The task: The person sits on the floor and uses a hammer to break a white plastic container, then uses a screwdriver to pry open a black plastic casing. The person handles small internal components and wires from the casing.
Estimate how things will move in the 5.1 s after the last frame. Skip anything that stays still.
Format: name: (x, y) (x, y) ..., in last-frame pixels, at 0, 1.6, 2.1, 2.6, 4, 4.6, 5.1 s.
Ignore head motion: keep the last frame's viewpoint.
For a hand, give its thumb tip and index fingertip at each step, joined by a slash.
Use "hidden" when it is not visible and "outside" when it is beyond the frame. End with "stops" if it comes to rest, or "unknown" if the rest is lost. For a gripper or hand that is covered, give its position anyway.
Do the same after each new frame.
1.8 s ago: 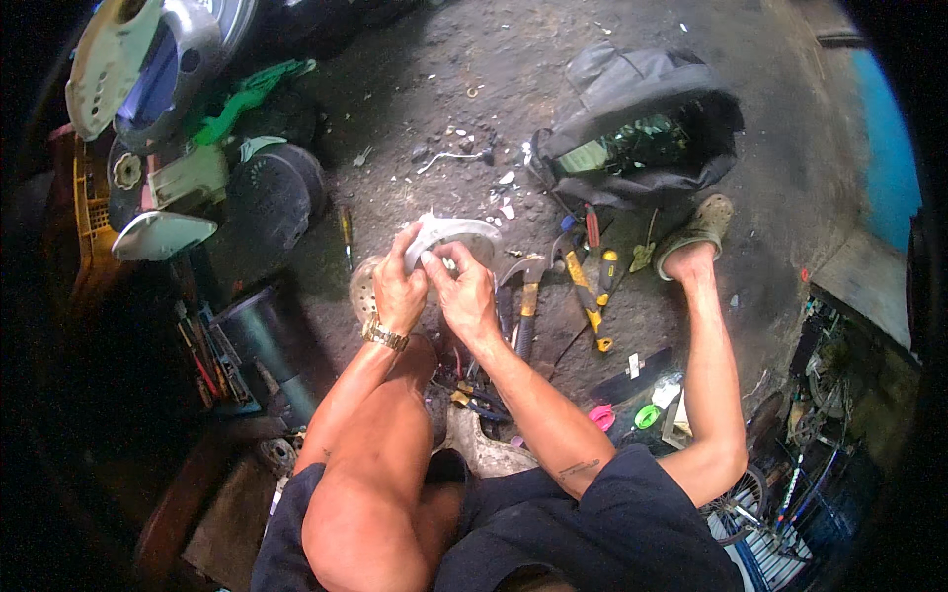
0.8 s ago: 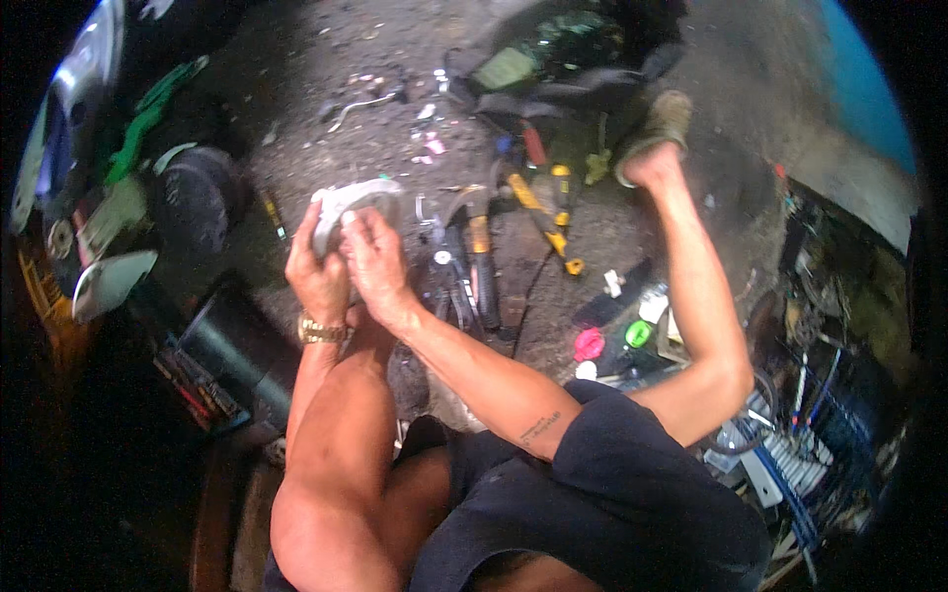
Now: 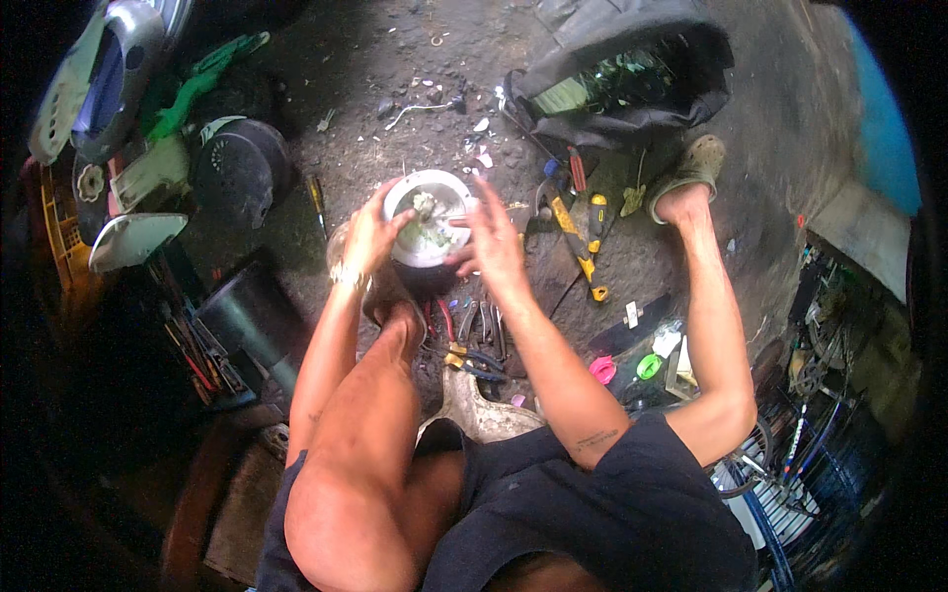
round white plastic housing: (428, 218) (446, 402) stops
white cloth rag: hidden hidden hidden hidden (669, 448) (628, 419) (604, 475)
right hand: (471, 202)/(478, 184) (582, 214)/(588, 190) (646, 224)/(662, 193) unknown

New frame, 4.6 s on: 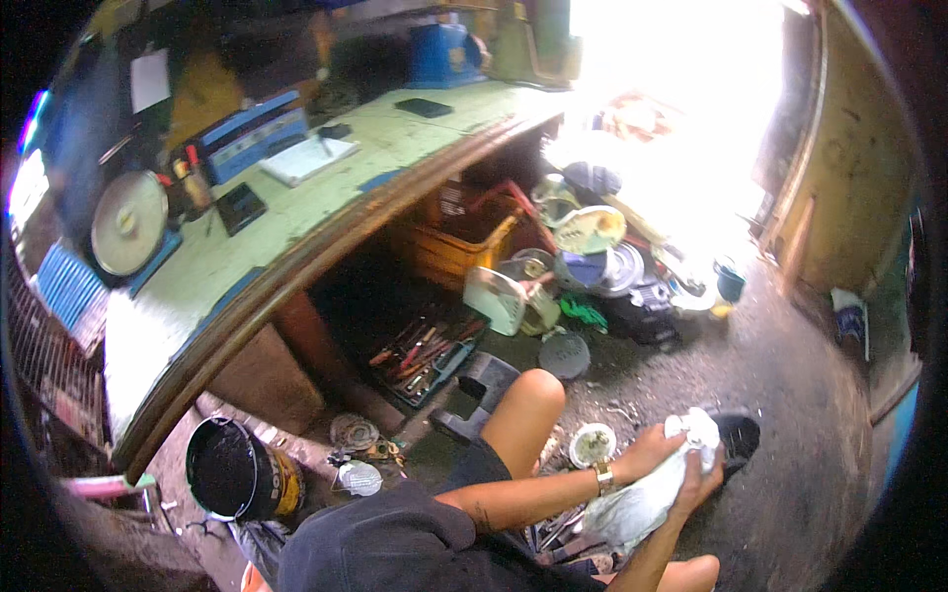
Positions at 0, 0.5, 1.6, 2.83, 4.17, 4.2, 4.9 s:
white cloth rag: (652, 481) (670, 386) (686, 475) (676, 437) (668, 432) (668, 433) (675, 441)
left hand: (685, 438)/(687, 429) (656, 365)/(641, 350) (676, 451)/(688, 431) (663, 412)/(666, 401) stops
right hand: (693, 455)/(712, 430) (643, 453)/(649, 433) (678, 480)/(689, 458) (672, 444)/(696, 422) (672, 443)/(684, 434) (673, 442)/(686, 434) (688, 448)/(681, 446)

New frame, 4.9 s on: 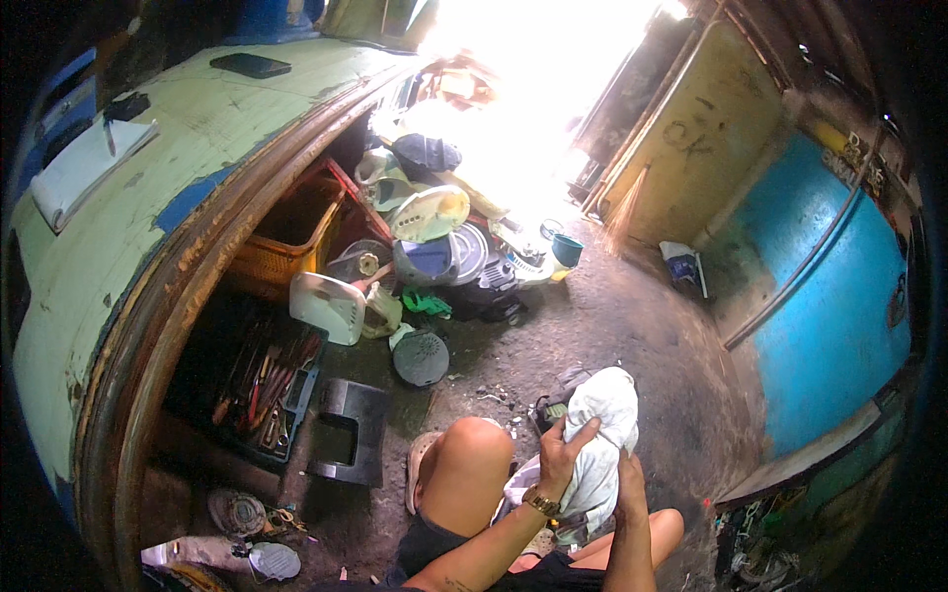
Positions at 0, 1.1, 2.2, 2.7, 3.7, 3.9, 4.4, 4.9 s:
white cloth rag: (595, 437) (602, 452) (601, 424) (648, 479) hidden hidden hidden hidden
left hand: (593, 423)/(593, 414) (592, 452)/(595, 452) (588, 418)/(588, 402) (654, 479)/(658, 442) unknown
right hand: (620, 443)/(604, 439) (621, 468)/(597, 454) (627, 485)/(634, 467) (604, 491)/(608, 467) (642, 493)/(636, 487) (643, 496)/(639, 490) (578, 506)/(574, 502) (532, 511)/(527, 509)

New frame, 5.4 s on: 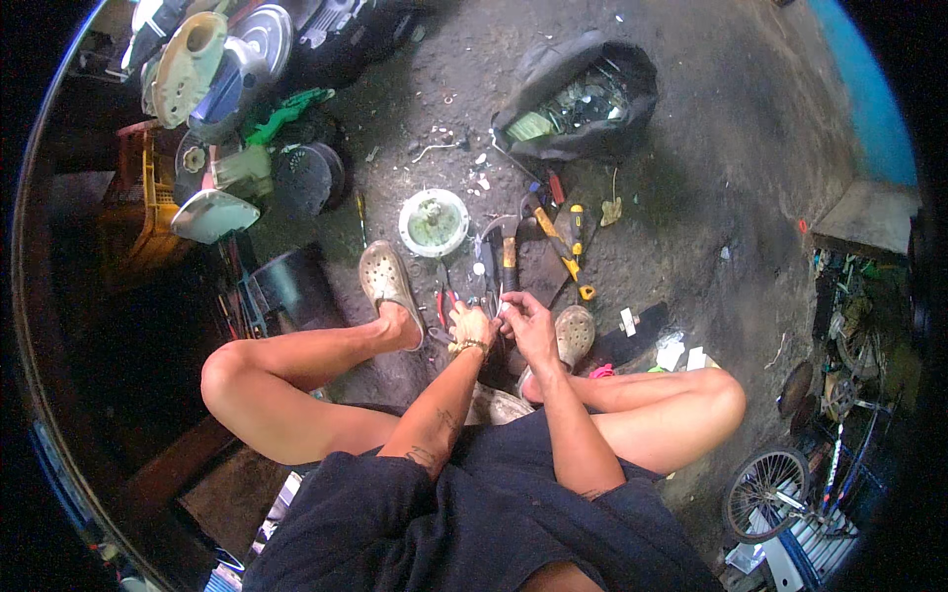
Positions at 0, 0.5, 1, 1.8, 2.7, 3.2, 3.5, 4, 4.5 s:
round white plastic housing: (434, 222) (434, 222) (436, 218) (456, 215) (394, 177) (422, 212) (476, 199) (467, 219) (459, 237)
yellow and black handled hammer: (557, 244) (557, 244) (557, 244) hidden (557, 223) (535, 244) (478, 254) (508, 250) (491, 265)
dark metal pliers: (450, 299) (414, 271) (363, 247) (367, 226) (342, 207) (392, 239) (443, 223) (439, 231) (427, 245)
small metal motor component: hidden hidden hidden (410, 178) (353, 167) (400, 215) (453, 198) (447, 205) (437, 218)
left hand: (496, 321)/(478, 314) (431, 282)/(424, 275) (359, 266)/(363, 250) (340, 243)/(346, 186) (341, 230)/(320, 201) (397, 253)/(372, 233) (453, 234)/(419, 216) (459, 239)/(420, 225) (441, 253)/(410, 236)
right hand: (504, 306)/(501, 297) (481, 267)/(480, 269) (454, 236)/(460, 236) (519, 212)/(527, 198) (559, 218)/(572, 211) (529, 271)/(541, 273) (487, 295)/(497, 293) (501, 300)/(513, 294) (482, 309)/(494, 307)

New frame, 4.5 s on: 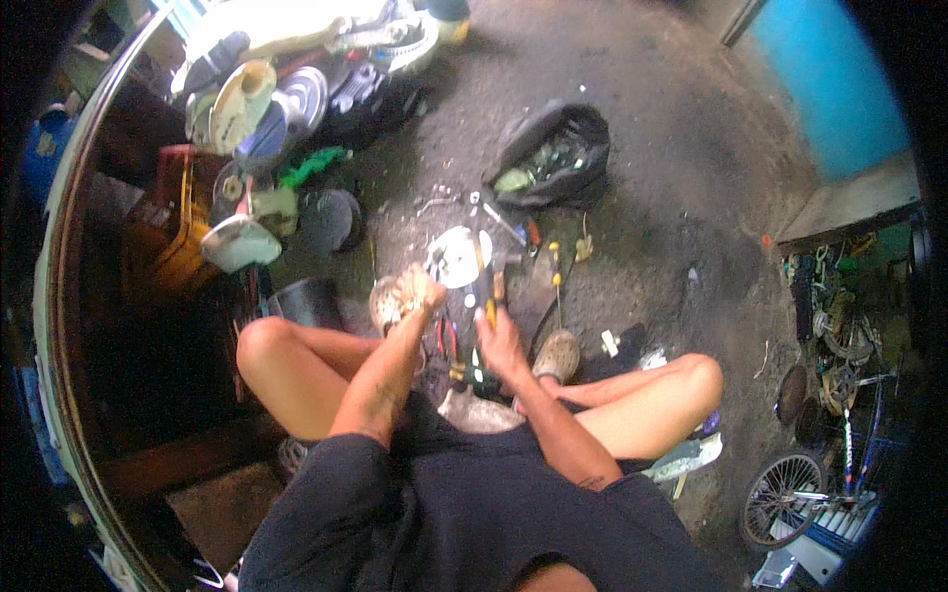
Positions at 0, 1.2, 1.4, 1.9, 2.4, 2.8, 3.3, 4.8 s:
round white plastic housing: (459, 256) (623, 217) (623, 217) (623, 217) (623, 217) (623, 217) (636, 225) hidden
yellow and black handled hammer: (484, 281) (471, 268) (488, 277) (474, 293) (476, 306) (481, 317) stops
dark metal pliers: (432, 271) (423, 198) (428, 202) (465, 199) (544, 146) (507, 167) (443, 306) hidden
small metal motor component: (440, 256) (422, 175) (428, 182) (475, 171) (556, 143) hidden hidden hidden
left hand: (442, 284)/(417, 271) (429, 214)/(409, 203) (434, 221)/(431, 214) (463, 234)/(466, 225) (544, 161)/(529, 131) (495, 175)/(511, 145) (457, 322)/(451, 326) (452, 232)/(442, 228)
right hand: (478, 313)/(487, 316) (475, 298)/(485, 306) (486, 304)/(501, 307) (470, 319)/(483, 308) (469, 329)/(481, 330) (571, 281)/(585, 284) (645, 269)/(651, 259) (469, 225)/(471, 225)

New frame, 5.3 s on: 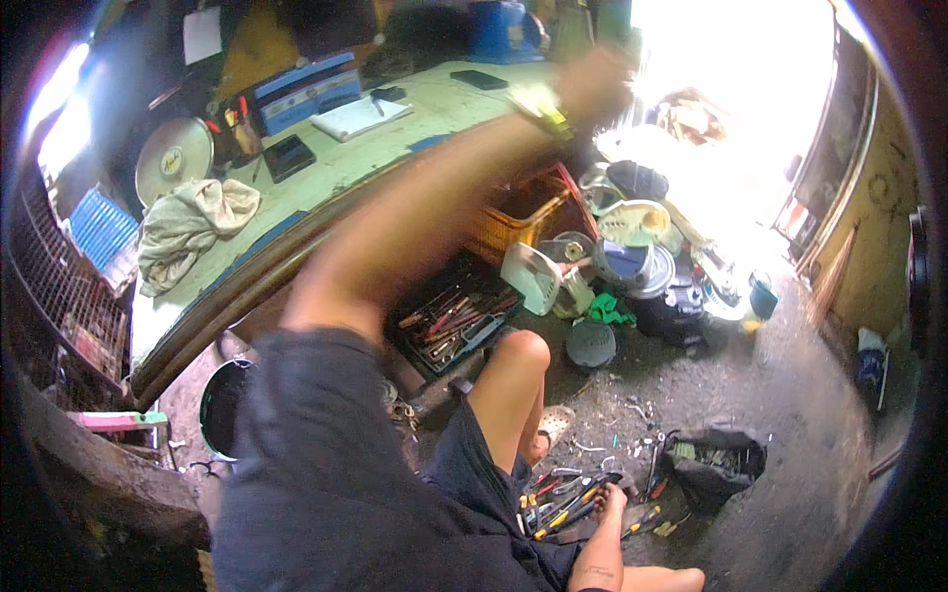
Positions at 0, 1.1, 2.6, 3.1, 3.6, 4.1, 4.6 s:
round black casing with clear dome: (590, 345) (590, 345) (621, 368) (697, 385) (701, 422) (676, 400) (661, 412)
left hand: (623, 112)/(627, 89) (263, 157)/(265, 125) (591, 361)/(600, 360) (654, 410)/(671, 383) (665, 388)/(669, 379) (661, 384)/(665, 380) (655, 390)/(651, 387)
right hand: (611, 483)/(607, 488) (600, 490)/(598, 489) (642, 442)/(646, 444) (725, 415)/(713, 394) (727, 447)/(722, 426) (652, 440)/(701, 411) (640, 446)/(678, 424)

